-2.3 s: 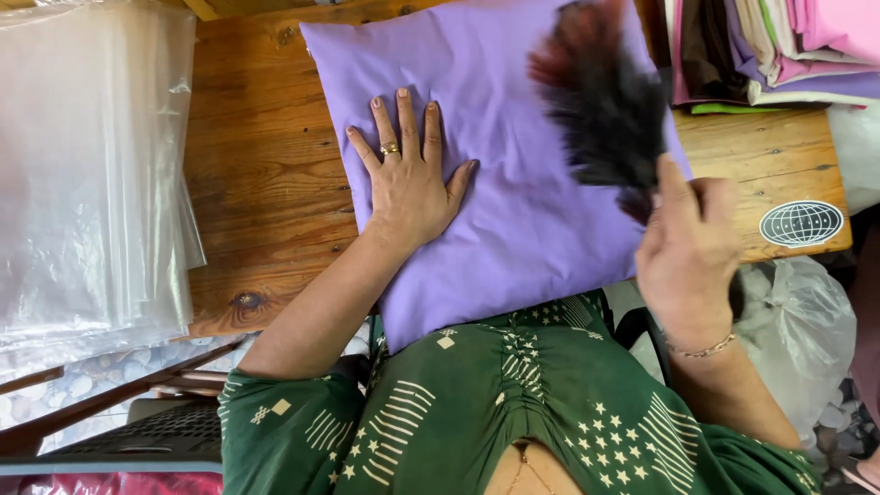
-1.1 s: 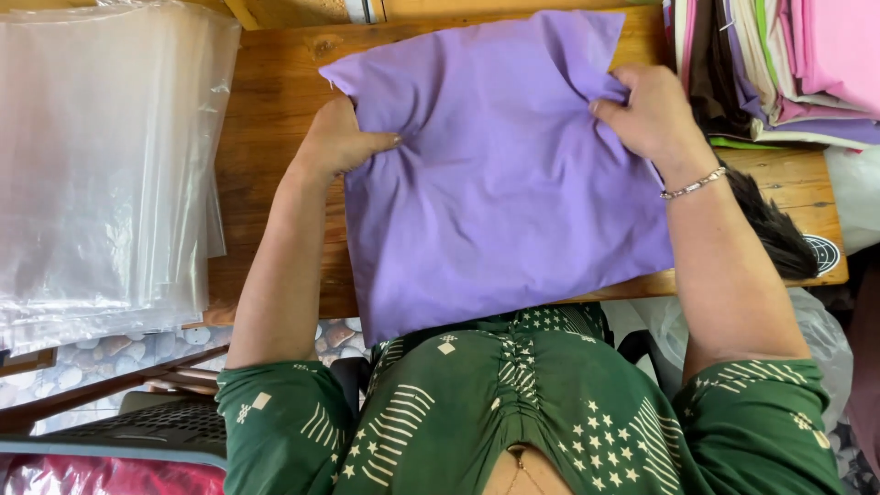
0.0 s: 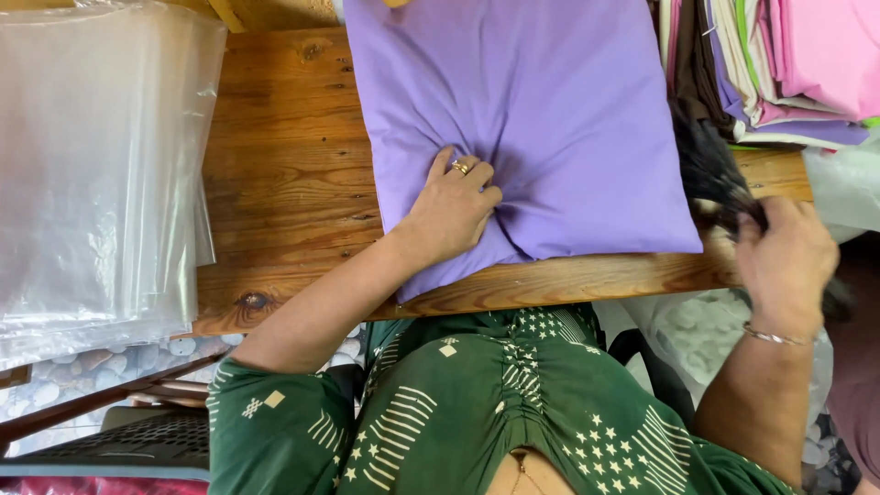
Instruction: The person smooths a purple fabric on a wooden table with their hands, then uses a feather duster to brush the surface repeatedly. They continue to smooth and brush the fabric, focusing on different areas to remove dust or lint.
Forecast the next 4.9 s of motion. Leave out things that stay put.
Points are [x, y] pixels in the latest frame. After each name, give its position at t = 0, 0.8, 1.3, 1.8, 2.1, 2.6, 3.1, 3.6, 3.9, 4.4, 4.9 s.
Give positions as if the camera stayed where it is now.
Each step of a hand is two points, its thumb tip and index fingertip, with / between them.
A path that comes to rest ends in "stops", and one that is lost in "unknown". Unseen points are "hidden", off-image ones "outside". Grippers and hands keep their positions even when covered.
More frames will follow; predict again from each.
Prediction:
purple cushion: [523, 127] [506, 176] [514, 165] stops
black and red feather duster: [740, 203] [526, 182] [463, 176] [526, 99] [599, 114] [612, 149] [548, 161] [532, 164] [644, 111] [606, 123] [546, 165]
left hand: [487, 216]/[490, 200] [495, 199]/[492, 137] [506, 201]/[505, 139] [496, 166]/[468, 104] [493, 167]/[467, 109] [487, 166]/[462, 111] [478, 170]/[459, 109] [484, 172]/[456, 112] [485, 170]/[461, 108] [461, 147]/[439, 95] [454, 159]/[434, 94]
right hand: [748, 220]/[763, 215] [570, 194]/[547, 175] [518, 185]/[490, 156] [565, 150]/[555, 111] [631, 164]/[618, 124] [631, 195]/[623, 161] [588, 184]/[564, 152] [574, 184]/[550, 152] [663, 141]/[654, 106] [633, 156]/[623, 123] [584, 206]/[567, 175]

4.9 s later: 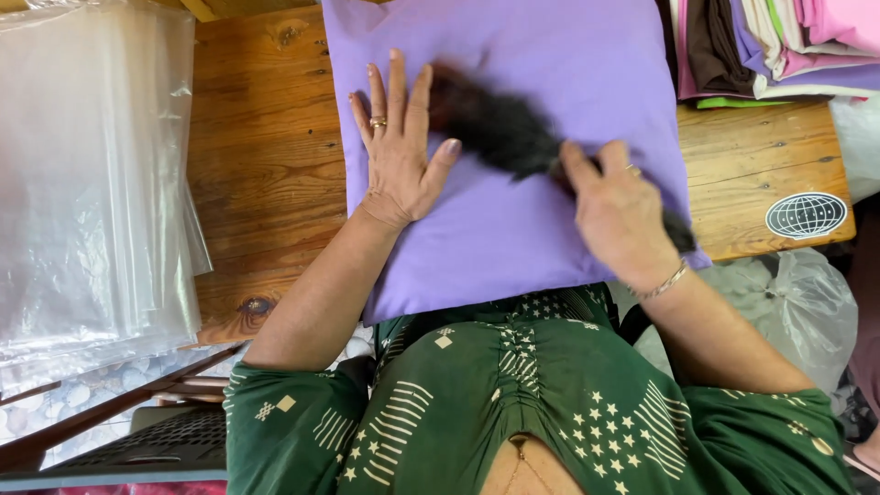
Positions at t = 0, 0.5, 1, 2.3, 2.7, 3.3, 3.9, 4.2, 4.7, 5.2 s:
purple cushion: [512, 144] [512, 144] [442, 133] [515, 167] [520, 160] [520, 160] [520, 160] [502, 155] [444, 163] [456, 151]
black and red feather duster: [547, 154] [619, 157] [539, 241] [566, 59] [471, 135] [606, 107] [672, 106] [654, 214] [619, 117] [612, 97]
left hand: [448, 147]/[421, 75] [478, 149]/[427, 87] [365, 159]/[366, 144] [550, 258]/[569, 194] [548, 260]/[561, 198] [549, 253]/[561, 187] [548, 247]/[555, 179] [499, 188]/[480, 120] [428, 131]/[405, 147] [452, 120]/[428, 93]
right hand: [591, 184]/[571, 151] [642, 181]/[653, 138] [567, 247]/[563, 237] [592, 68]/[568, 53] [503, 139]/[485, 124] [639, 130]/[625, 105] [699, 135]/[690, 106] [655, 236]/[695, 172] [653, 143]/[666, 133] unknown

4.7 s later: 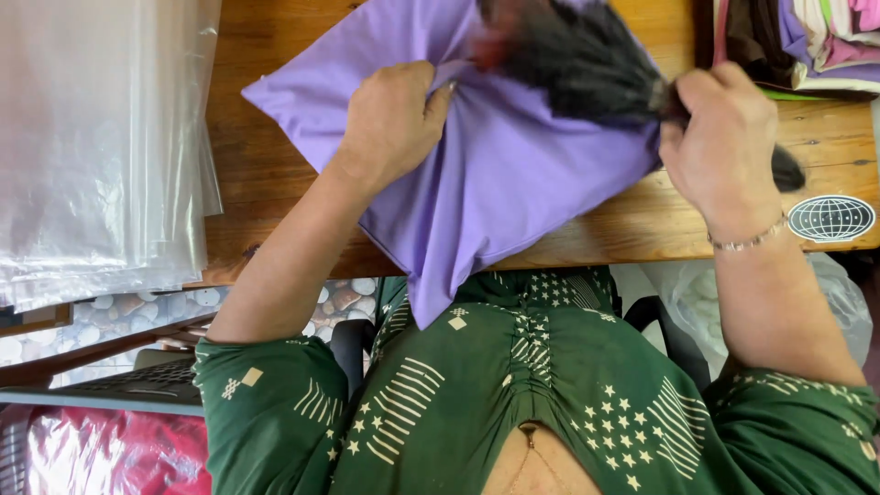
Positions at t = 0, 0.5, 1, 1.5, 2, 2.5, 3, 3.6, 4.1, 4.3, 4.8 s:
purple cushion: [461, 124] [474, 112] [489, 98] [489, 98] [489, 98] [482, 107] [468, 128] [441, 129] [464, 120] [466, 121] [482, 129]
black and red feather duster: [646, 94] [642, 73] [639, 53] [692, 84] [633, 114] [710, 105] [711, 114] stops
left hand: [448, 87]/[423, 102] [473, 71]/[452, 40] [509, 101]/[483, 30] [502, 99]/[474, 31] [504, 104]/[472, 39] [479, 151]/[461, 62] [548, 76]/[547, 32] [558, 123]/[538, 118] [570, 87]/[576, 83] [575, 95]/[578, 60] [575, 92]/[564, 72]

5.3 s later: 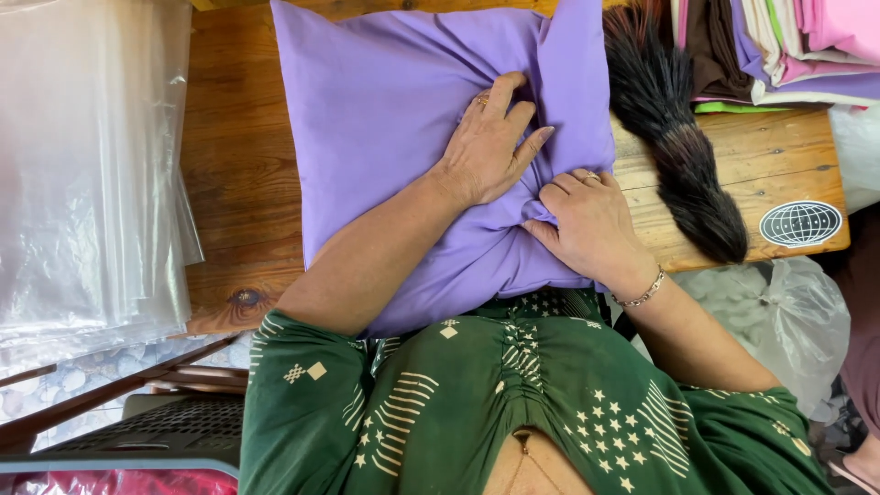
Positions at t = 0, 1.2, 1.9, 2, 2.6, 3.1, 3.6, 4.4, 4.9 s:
purple cushion: [451, 162] [435, 146] [447, 151] [456, 146] [452, 147] [462, 147] [489, 147] [470, 143] [435, 133]
left hand: [546, 130]/[524, 122] [516, 92]/[502, 69] [509, 129]/[471, 63] [513, 132]/[479, 66] [515, 136]/[477, 67] [513, 137]/[480, 69] [505, 114]/[487, 53] [473, 145]/[475, 88] [432, 147]/[417, 90]
right hand: [525, 222]/[553, 211] [531, 182]/[541, 178] [548, 238]/[566, 203] [532, 253]/[552, 204] [516, 226]/[545, 225] [544, 242]/[555, 217] [565, 228]/[581, 199] [481, 88]/[501, 33] [577, 99]/[592, 49]

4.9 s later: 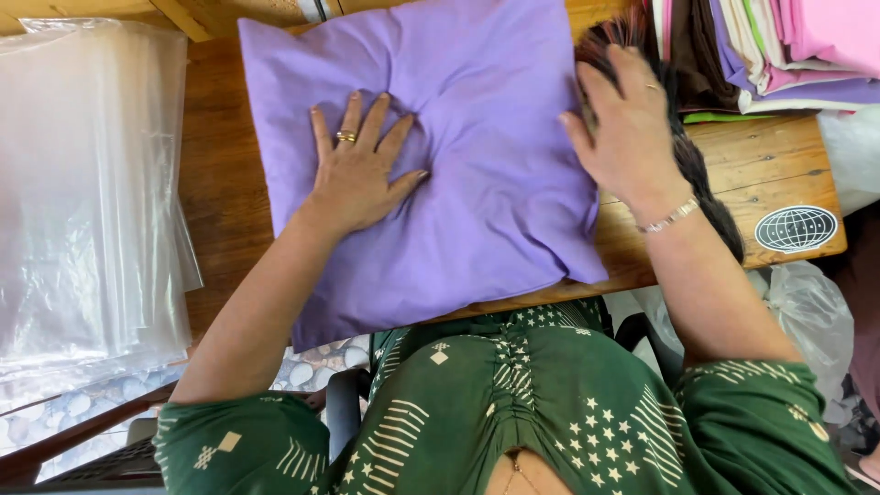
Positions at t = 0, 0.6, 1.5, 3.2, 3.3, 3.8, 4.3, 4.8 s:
purple cushion: [426, 162] [486, 181] [459, 163] [459, 163] [459, 163] [454, 173] [504, 202] [485, 191]
black and red feather duster: [681, 148] [678, 120] [488, 90] [528, 198] [609, 138] [549, 211] [723, 96] [588, 94]
left hand: [426, 169]/[410, 114] [572, 202]/[567, 132] [567, 252]/[577, 191] [414, 100]/[389, 55] [421, 96]/[388, 54] [389, 91]/[378, 84] [425, 182]/[405, 184] [503, 190]/[472, 128]
right hand: [568, 119]/[580, 70] [681, 147]/[690, 111] [526, 112]/[513, 103] [566, 223]/[542, 187] [627, 165]/[624, 133] [585, 230]/[584, 209] [583, 33]/[628, 19] [614, 130]/[594, 89]

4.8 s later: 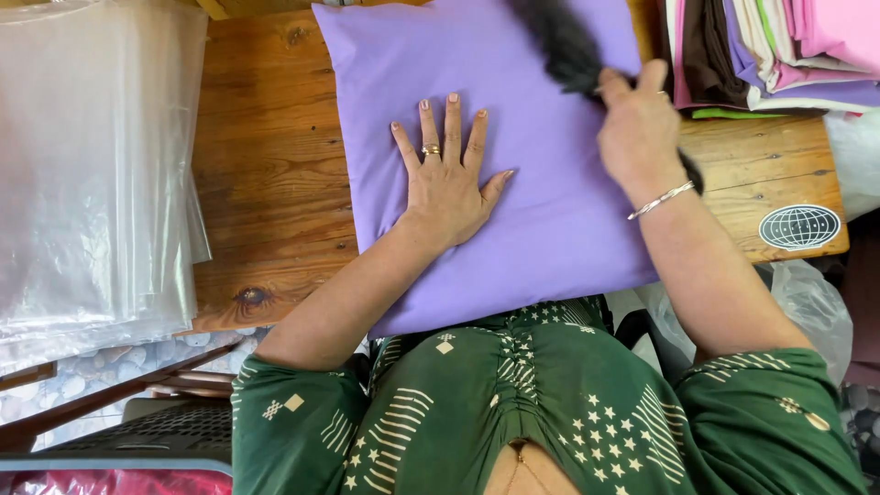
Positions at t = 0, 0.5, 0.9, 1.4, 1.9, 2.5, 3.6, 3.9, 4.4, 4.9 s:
purple cushion: [498, 158] [503, 151] [503, 151] [503, 151] [503, 151] [490, 141] [497, 148] stops
black and red feather duster: [600, 83] [526, 181] [629, 139] [677, 147] [665, 123] [673, 125] stops
left hand: [511, 174]/[483, 112] [509, 176]/[480, 131] [514, 174]/[487, 113] [520, 181]/[490, 113] [495, 181]/[467, 106] [478, 158]/[439, 80] [509, 155]/[478, 92] [508, 122]/[489, 62] [506, 122]/[490, 64] [539, 199]/[534, 138]
right hand: [623, 121]/[604, 80] [567, 198]/[547, 158] [645, 180]/[640, 143] [692, 171]/[691, 134] [680, 134]/[695, 137] [588, 180]/[587, 163] [564, 172]/[573, 128] [522, 152]/[531, 93] [526, 207]/[540, 139] [534, 216]/[538, 157]

